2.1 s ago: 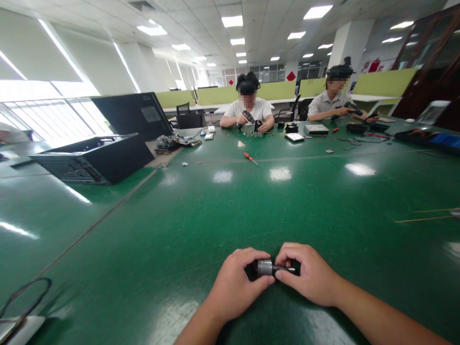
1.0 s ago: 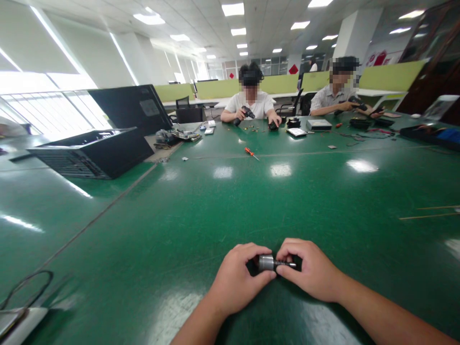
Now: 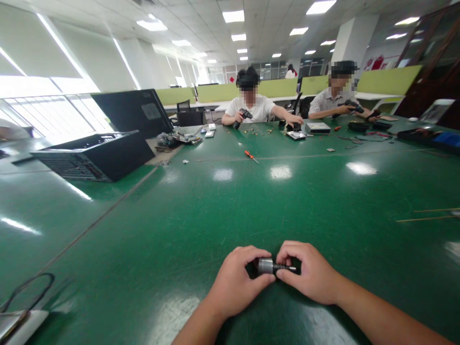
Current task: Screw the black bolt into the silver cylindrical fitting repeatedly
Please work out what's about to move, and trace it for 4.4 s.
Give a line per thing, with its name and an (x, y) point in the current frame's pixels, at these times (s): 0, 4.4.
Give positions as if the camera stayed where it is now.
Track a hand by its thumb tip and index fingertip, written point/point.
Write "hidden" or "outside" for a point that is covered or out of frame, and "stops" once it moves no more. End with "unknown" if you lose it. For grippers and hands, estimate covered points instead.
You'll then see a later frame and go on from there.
right hand: (281, 273)/(282, 272) (289, 271)/(273, 257)

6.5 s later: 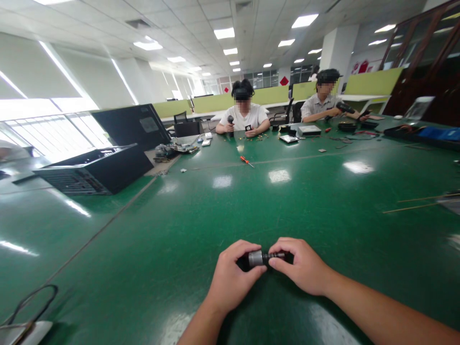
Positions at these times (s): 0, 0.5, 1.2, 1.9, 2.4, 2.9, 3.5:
right hand: (271, 262)/(270, 262) (272, 261)/(271, 262) (273, 260)/(273, 262) (274, 261)/(274, 262) (274, 263)/(274, 263) (274, 262)/(273, 263) (276, 249)/(279, 256)

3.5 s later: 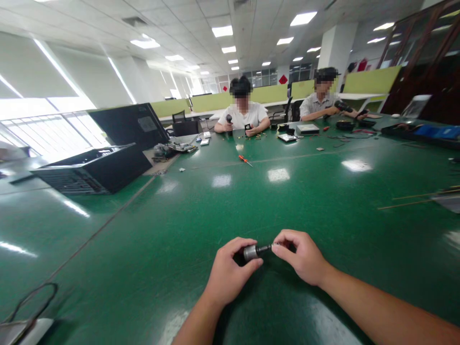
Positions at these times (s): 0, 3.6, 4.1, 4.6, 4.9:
right hand: (273, 246)/(276, 253) (269, 300)/(254, 285) (273, 269)/(262, 254) (267, 266)/(263, 263) (267, 265)/(263, 264)

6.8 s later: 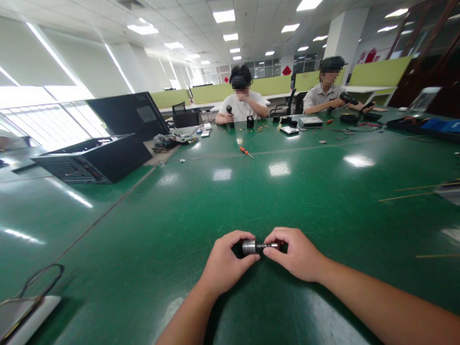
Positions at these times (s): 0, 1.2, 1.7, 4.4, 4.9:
right hand: (266, 252)/(265, 251) (270, 260)/(264, 253) (265, 248)/(263, 250) (270, 314)/(248, 298) (270, 314)/(248, 298)

